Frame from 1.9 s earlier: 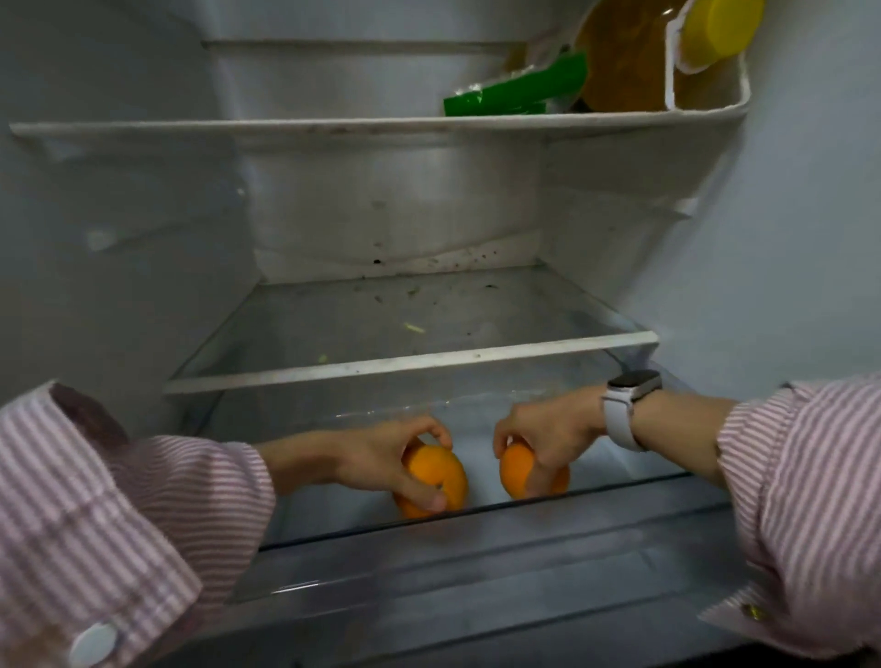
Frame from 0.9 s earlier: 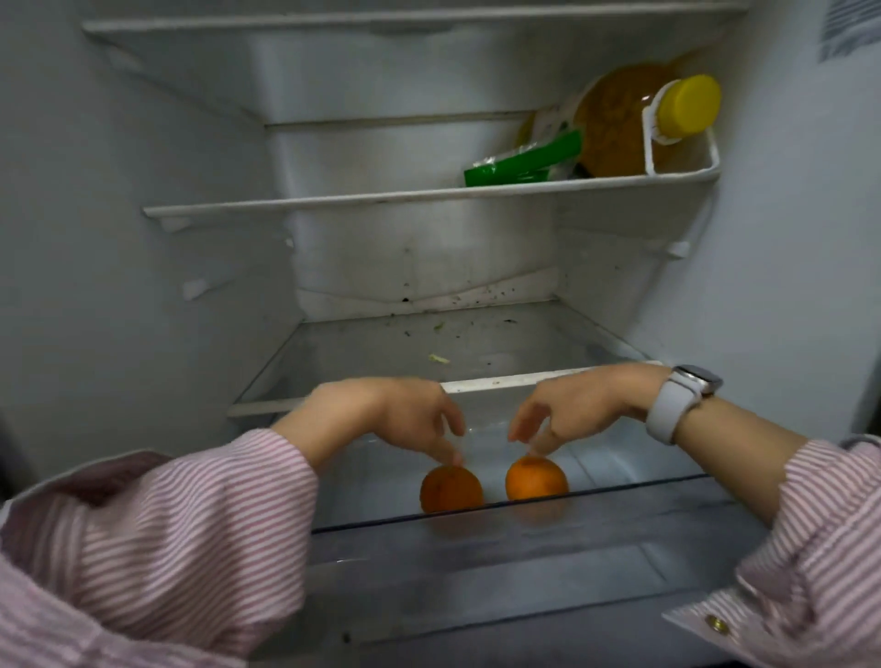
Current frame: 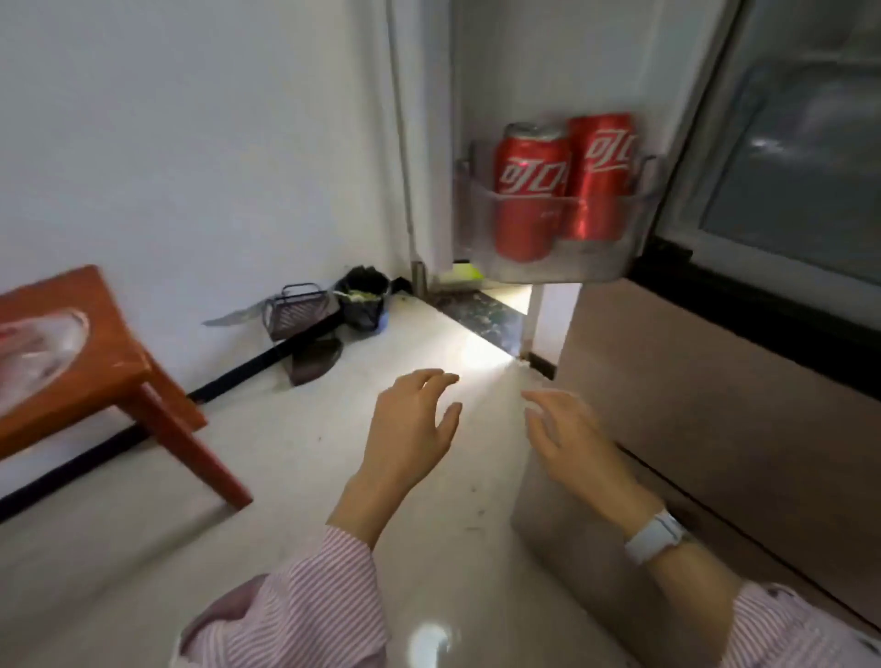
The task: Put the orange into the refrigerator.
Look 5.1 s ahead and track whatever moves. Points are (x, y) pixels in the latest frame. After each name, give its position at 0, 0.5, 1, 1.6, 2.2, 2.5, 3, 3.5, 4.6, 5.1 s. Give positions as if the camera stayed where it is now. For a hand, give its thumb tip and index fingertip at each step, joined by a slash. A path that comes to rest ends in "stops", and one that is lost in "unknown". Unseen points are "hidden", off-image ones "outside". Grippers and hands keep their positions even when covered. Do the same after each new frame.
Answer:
left hand: (458, 403)/(456, 376) outside outside outside outside outside outside outside outside outside
right hand: (521, 408)/(519, 392) (32, 443)/(45, 427) outside outside outside outside outside outside outside outside

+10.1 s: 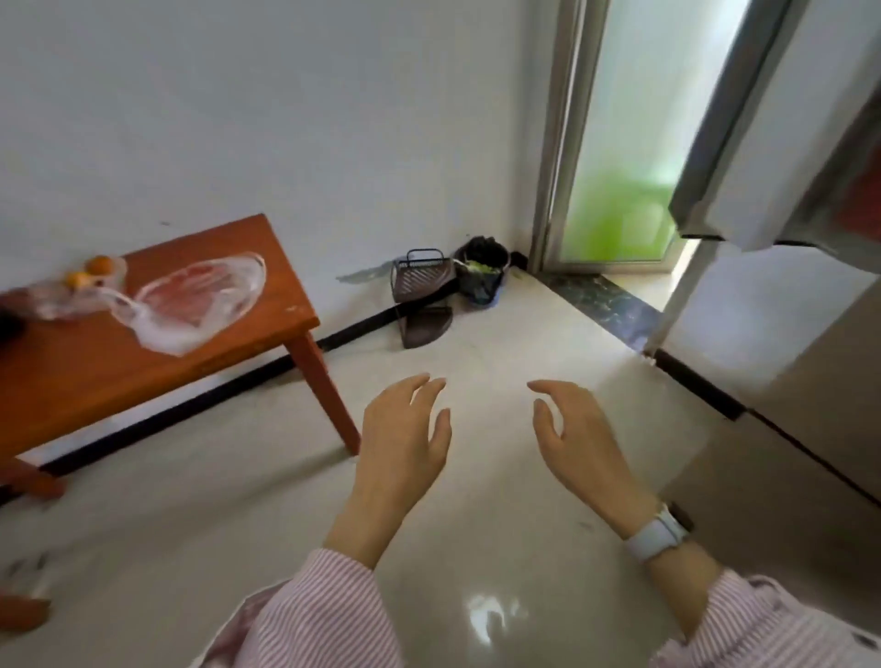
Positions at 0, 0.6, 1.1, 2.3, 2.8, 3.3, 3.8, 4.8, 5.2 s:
orange: (78, 281) (78, 281) (78, 281) (32, 271) (53, 200) (263, 188) outside outside outside
orange: (101, 266) (101, 266) (101, 266) (81, 267) (121, 194) (350, 253) hidden outside outside
left hand: (447, 409)/(442, 373) (131, 325)/(129, 314) (17, 261)/(20, 255) (52, 269)/(29, 265) (80, 208)/(61, 191) (301, 230)/(315, 170) outside outside outside
right hand: (533, 400)/(525, 387) (210, 309)/(205, 307) (80, 246)/(73, 248) (70, 278)/(92, 262) (110, 208)/(128, 178) (332, 258)/(387, 226) unknown

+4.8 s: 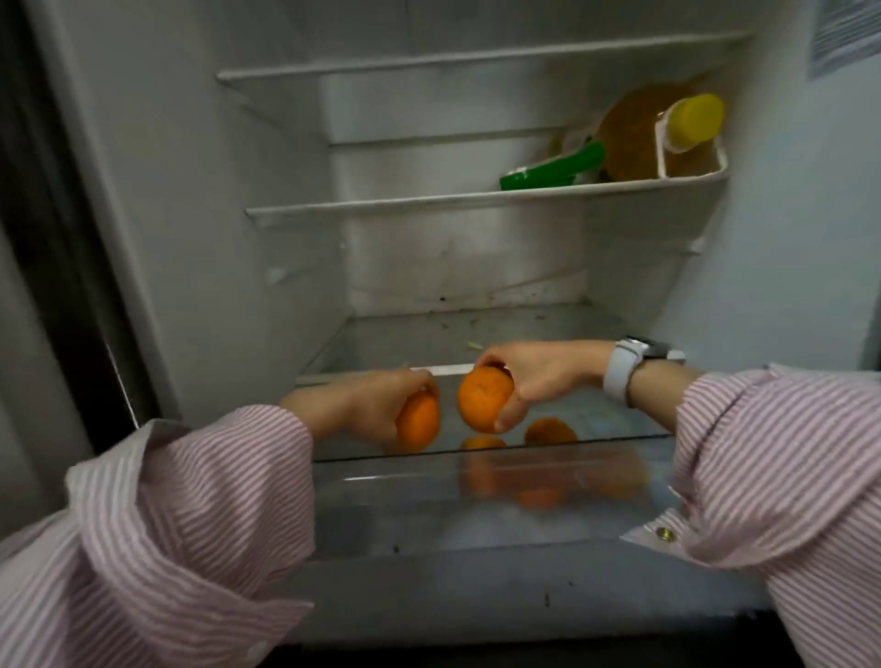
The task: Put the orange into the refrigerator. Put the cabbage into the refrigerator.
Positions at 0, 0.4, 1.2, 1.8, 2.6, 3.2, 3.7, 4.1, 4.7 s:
orange: (414, 420) (409, 445) (409, 442) (409, 442) (409, 442) (409, 442) hidden hidden hidden
orange: (487, 398) (462, 446) (455, 477) hidden hidden hidden hidden hidden hidden
clear refrigerator drawer: (489, 530) (489, 530) (489, 530) (517, 535) (495, 430) (526, 459) hidden hidden hidden
left hand: (410, 447)/(436, 391) (408, 486)/(414, 433) (408, 412)/(404, 393) (414, 438)/(420, 453) (444, 424)/(417, 378) outside/(375, 625) unknown
right hand: (487, 424)/(470, 367) (469, 471)/(440, 427) (446, 412)/(435, 412) (539, 459)/(530, 436) (507, 413)/(506, 365) (479, 626)/(457, 577) unknown

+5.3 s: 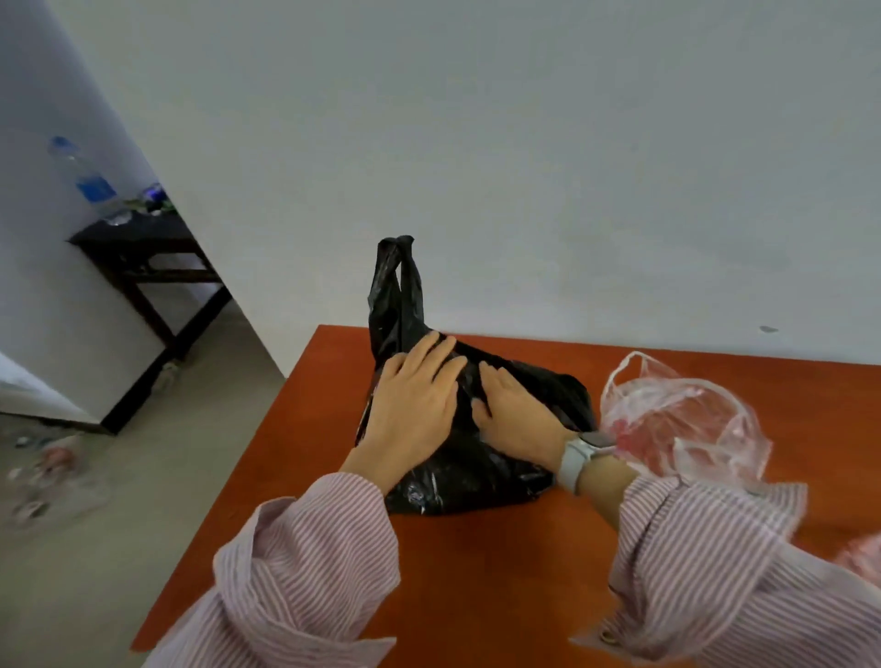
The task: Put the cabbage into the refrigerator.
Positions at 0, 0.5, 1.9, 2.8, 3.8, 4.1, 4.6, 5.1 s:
black plastic bag: (465, 427) (438, 434) (407, 368) (407, 368) hidden hidden hidden hidden
green cabbage: hidden (422, 390) (426, 382) (409, 257) hidden hidden hidden hidden
left hand: (449, 382)/(453, 365) (394, 439)/(355, 407) (414, 372)/(401, 344) (401, 250)/(372, 206) unknown
right hand: (472, 396)/(478, 360) (489, 435)/(479, 399) (466, 357)/(466, 351) (419, 221)/(445, 200) unknown

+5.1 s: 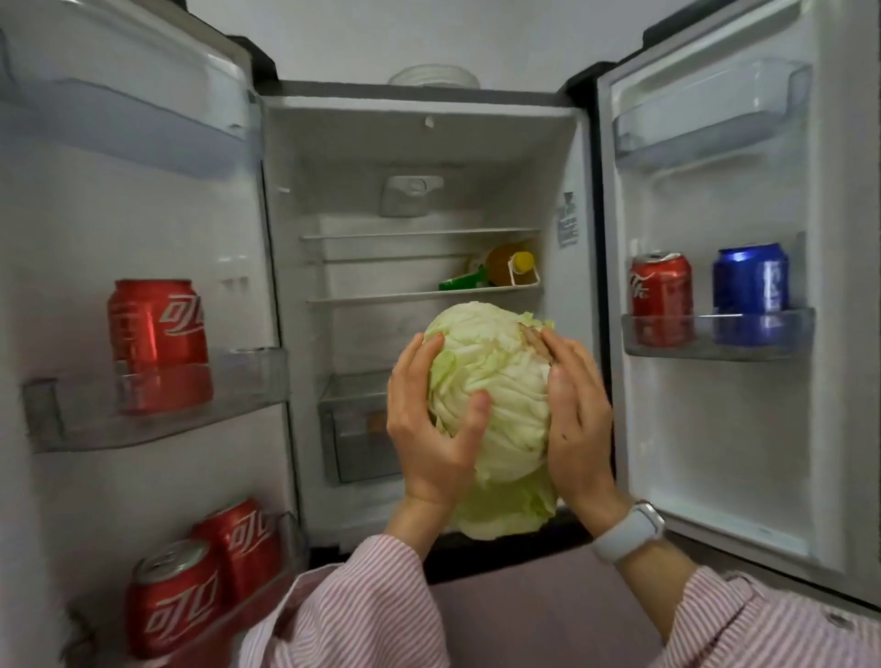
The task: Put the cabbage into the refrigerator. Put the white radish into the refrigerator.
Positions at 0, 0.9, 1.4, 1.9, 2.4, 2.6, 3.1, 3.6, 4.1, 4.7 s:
green cabbage: (490, 399) (416, 337) (389, 343) (397, 336) (384, 339) (390, 339) (388, 344) (388, 344) hidden hidden
left hand: (479, 374)/(442, 333) (411, 310)/(395, 302) (387, 317)/(371, 312) (399, 332)/(385, 317) (388, 348)/(371, 325) (385, 344)/(367, 319) (395, 375)/(383, 355) outside/(402, 652) unknown
right hand: (558, 362)/(537, 328) (438, 312)/(429, 310) (404, 323)/(398, 321) (400, 350)/(401, 322) (398, 340)/(396, 326) (408, 338)/(399, 323) (431, 367)/(424, 352) (473, 618)/(449, 612) unknown

